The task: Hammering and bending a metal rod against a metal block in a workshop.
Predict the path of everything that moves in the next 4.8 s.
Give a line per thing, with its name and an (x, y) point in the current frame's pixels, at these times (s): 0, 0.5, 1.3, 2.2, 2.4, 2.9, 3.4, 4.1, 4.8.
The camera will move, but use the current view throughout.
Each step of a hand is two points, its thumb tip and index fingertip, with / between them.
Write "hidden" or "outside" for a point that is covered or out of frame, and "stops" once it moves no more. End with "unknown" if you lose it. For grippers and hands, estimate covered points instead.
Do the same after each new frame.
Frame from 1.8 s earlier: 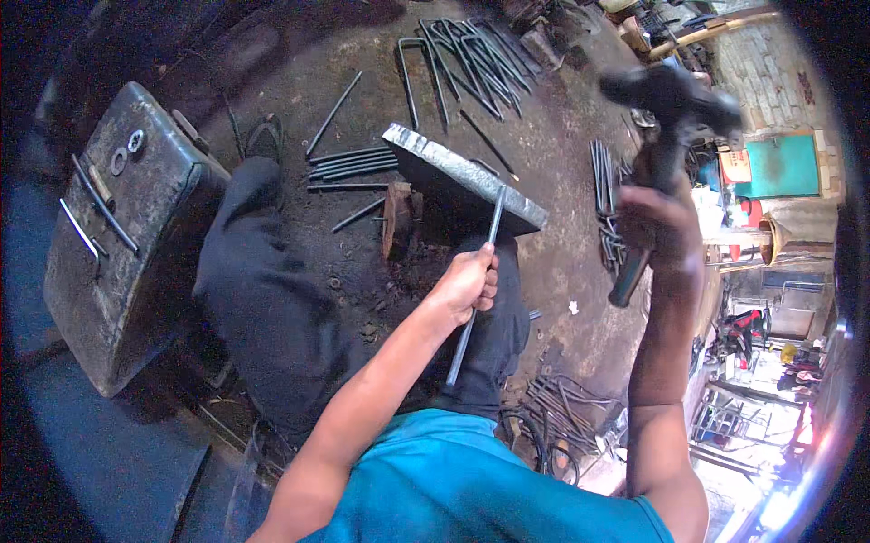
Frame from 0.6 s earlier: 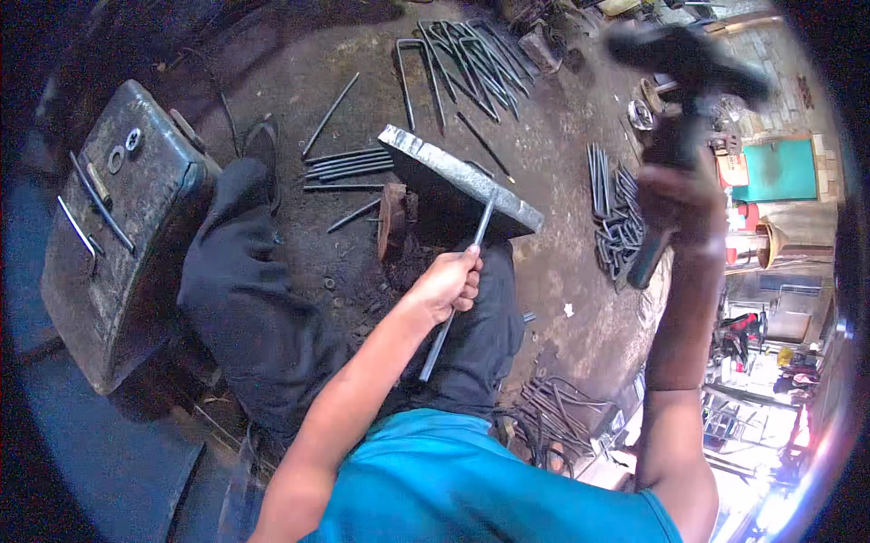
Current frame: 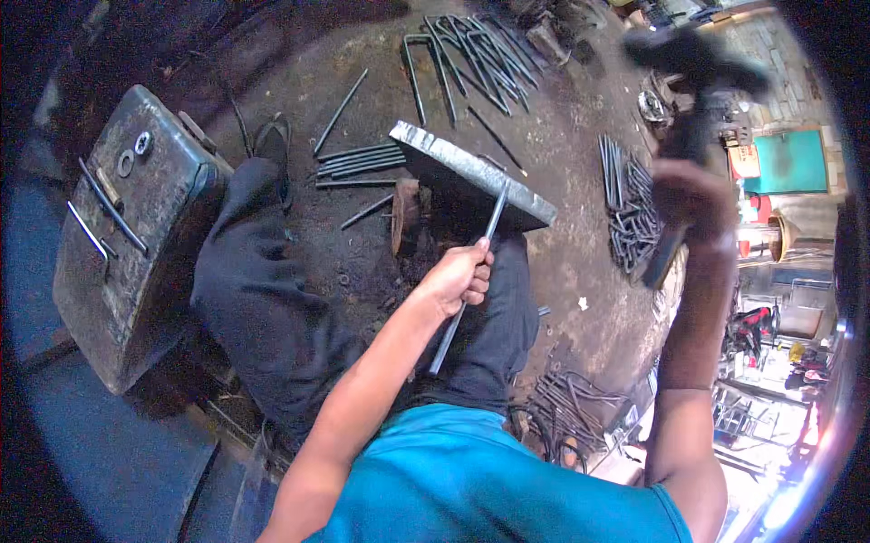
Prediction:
ball-peen hammer: (688, 138) (593, 195) (730, 156) (546, 234) (542, 240) (538, 241) (535, 241) (538, 241) (649, 170)
straight metal rod: (472, 277) (470, 275) (467, 276) (469, 271) (469, 272) (467, 250) (450, 258) stops
left hand: (483, 239)/(485, 262) (482, 236)/(485, 261) (482, 239)/(482, 265) (480, 234)/(481, 259) (480, 236)/(481, 260) (474, 238)/(477, 259) (462, 233)/(462, 259) (466, 233)/(464, 263) (472, 239)/(462, 266)
right hand: (667, 161)/(659, 159) (577, 224)/(592, 217) (693, 177)/(689, 162) (517, 240)/(532, 241) (514, 245)/(529, 244) (507, 245)/(522, 244) (507, 248)/(523, 245) (515, 234)/(523, 247) (597, 188)/(612, 189)

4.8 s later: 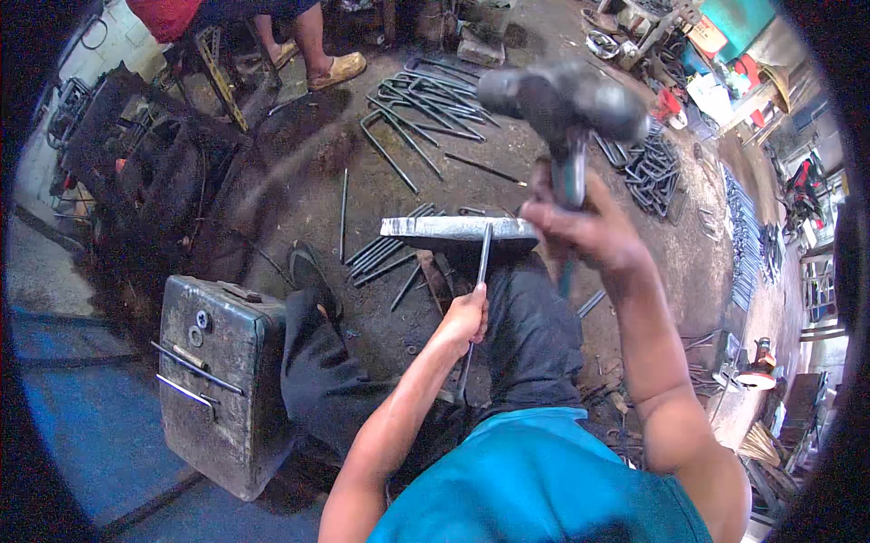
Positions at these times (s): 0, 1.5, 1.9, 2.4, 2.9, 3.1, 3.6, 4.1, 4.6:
ball-peen hammer: (568, 170) (532, 229) (556, 218) (591, 188) (591, 154) (530, 242) (626, 163) (581, 166) (551, 197)
left hand: (485, 283)/(486, 308) (487, 287)/(488, 314) (488, 282)/(493, 308) (489, 284)/(494, 302) (489, 282)/(496, 301) (499, 286)/(502, 314) (496, 280)/(505, 304) (491, 278)/(496, 306) (491, 280)/(495, 308)
right hand: (526, 220)/(546, 206) (520, 255)/(527, 244) (523, 257)/(533, 237) (533, 238)/(545, 209) (532, 220)/(541, 193) (520, 261)/(527, 251) (548, 210)/(560, 174) (538, 214)/(550, 190) (531, 232)/(540, 220)

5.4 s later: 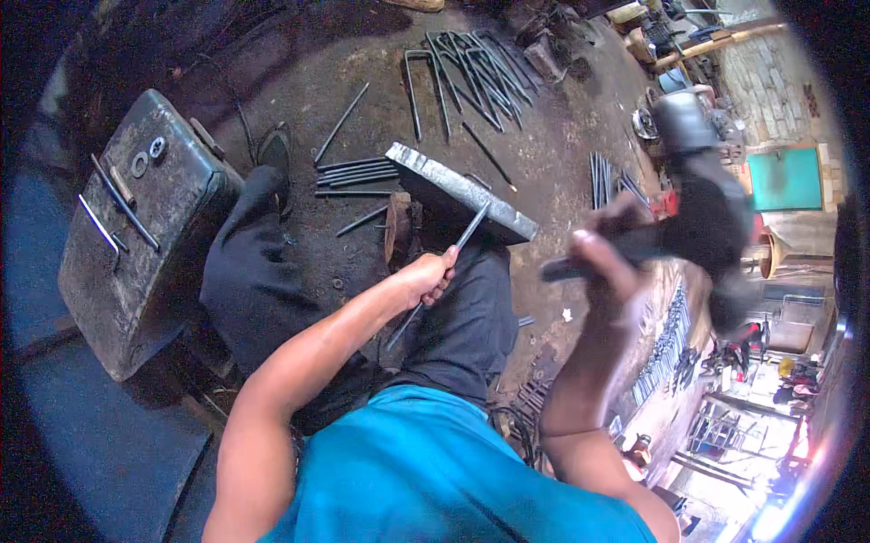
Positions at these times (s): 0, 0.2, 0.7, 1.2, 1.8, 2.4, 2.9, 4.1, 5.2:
ball-peen hammer: (655, 240) (504, 238) (587, 237) (671, 231) (661, 219) (631, 210) (519, 233) (537, 232) (517, 232)
straight metal rod: (439, 276) (431, 293) (445, 277) (442, 274) (441, 275) (436, 287) (417, 303) (404, 247) (398, 244)
left hand: (458, 246)/(450, 275) (461, 265)/(449, 290) (467, 246)/(454, 273) (463, 247)/(451, 273) (459, 246)/(454, 274) (476, 249)/(469, 268) (454, 269)/(443, 283) (422, 244)/(403, 252) (417, 239)/(399, 244)
right hand: (571, 236)/(594, 211) (490, 247)/(498, 244) (536, 254)/(553, 236) (609, 246)/(615, 226) (582, 244)/(603, 217) (581, 240)/(585, 225) (508, 221)/(511, 237) (550, 211)/(525, 237) (542, 213)/(517, 239)

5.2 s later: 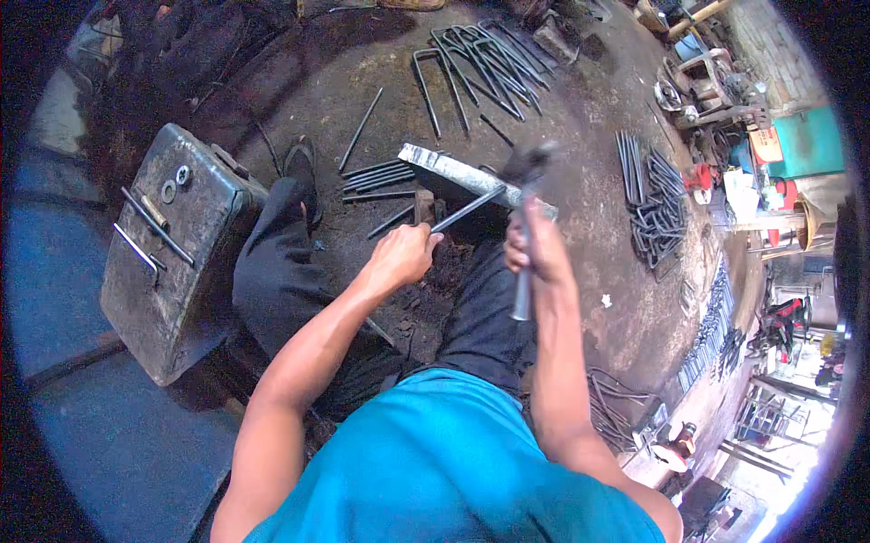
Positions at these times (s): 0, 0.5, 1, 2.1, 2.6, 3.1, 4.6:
ball-peen hammer: (526, 217) (659, 167) (604, 212) (681, 162) (616, 179) (539, 215) (772, 181)
left hand: (436, 234)/(420, 240) (441, 232)/(427, 245) (442, 232)/(426, 246) (445, 227)/(425, 254) (449, 230)/(435, 256) (451, 227)/(435, 254) (448, 228)/(428, 260)
right hand: (548, 195)/(527, 224) (665, 167)/(612, 186) (620, 190)/(591, 216) (617, 198)/(625, 159) (585, 195)/(592, 183) (531, 218)/(535, 219) (689, 200)/(679, 191)

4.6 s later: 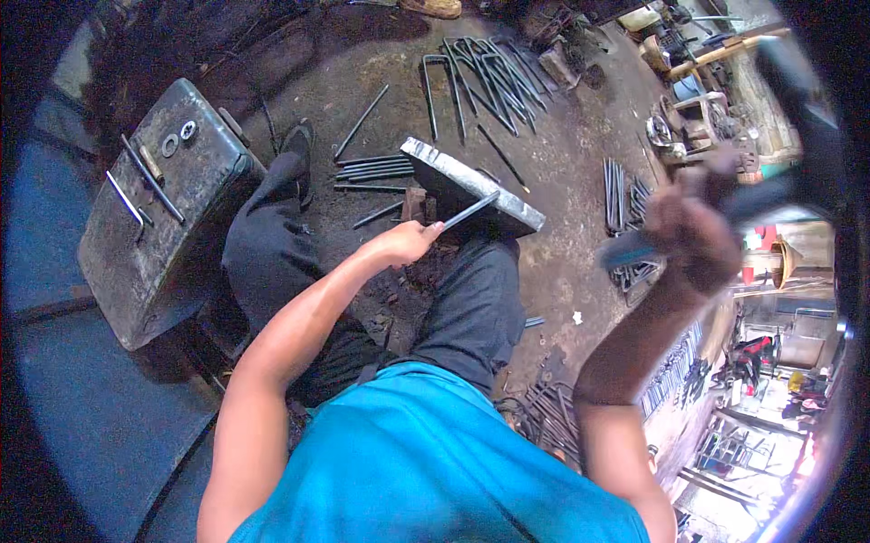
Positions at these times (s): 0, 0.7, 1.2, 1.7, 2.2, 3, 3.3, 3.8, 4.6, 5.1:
ball-peen hammer: (754, 201) (709, 153) (549, 213) (683, 182) (649, 195) (631, 186) (688, 181) (679, 182) (530, 236) (526, 257)
left hand: (447, 224)/(421, 254) (455, 227)/(432, 249) (459, 223)/(433, 237) (448, 227)/(432, 237) (454, 229)/(436, 243) (456, 227)/(438, 250) (456, 220)/(436, 244) (452, 221)/(432, 247) (450, 242)/(427, 262) (440, 214)/(424, 246)
right hand: (683, 212)/(675, 204) (665, 166)/(668, 155) (529, 236)/(538, 229) (629, 188)/(628, 193) (618, 215)/(624, 215) (602, 211)/(614, 205) (621, 199)/(632, 176) (639, 201)/(645, 198) (505, 252)/(523, 249) (499, 260)/(510, 266)

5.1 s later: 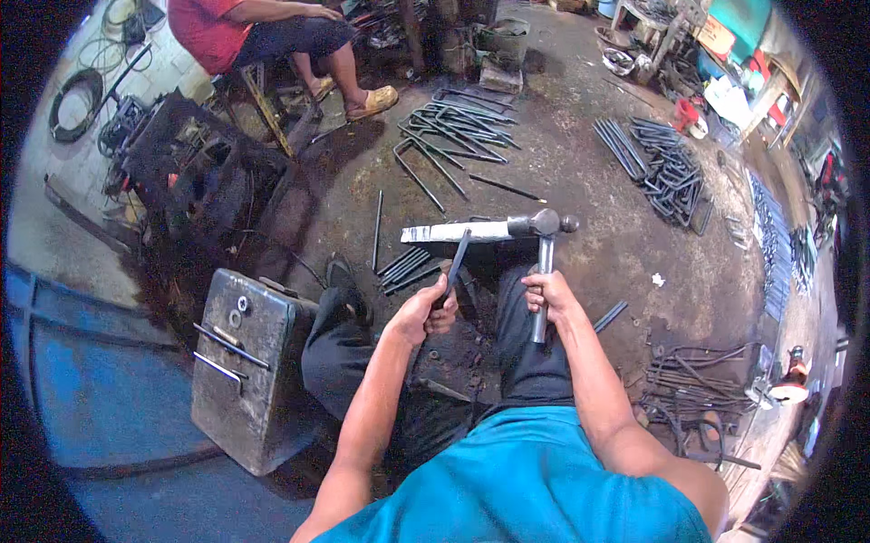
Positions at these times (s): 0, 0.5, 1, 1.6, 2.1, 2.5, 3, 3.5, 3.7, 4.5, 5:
left hand: (444, 276)/(446, 307) (427, 279)/(445, 296) (435, 284)/(440, 296) (446, 292)/(438, 302) (447, 293)/(433, 301) (441, 287)/(434, 302) (428, 280)/(442, 300) (420, 279)/(442, 303) (416, 280)/(441, 305) (424, 279)/(443, 301) (416, 278)/(441, 303)
right hand: (524, 280)/(537, 279) (527, 281)/(528, 278) (532, 280)/(528, 277) (537, 276)/(525, 276) (537, 276)/(524, 275) (537, 275)/(524, 275) (539, 274)/(524, 275) (538, 273)/(525, 275) (539, 273)/(525, 274) (538, 275)/(524, 275) (545, 271)/(528, 276)

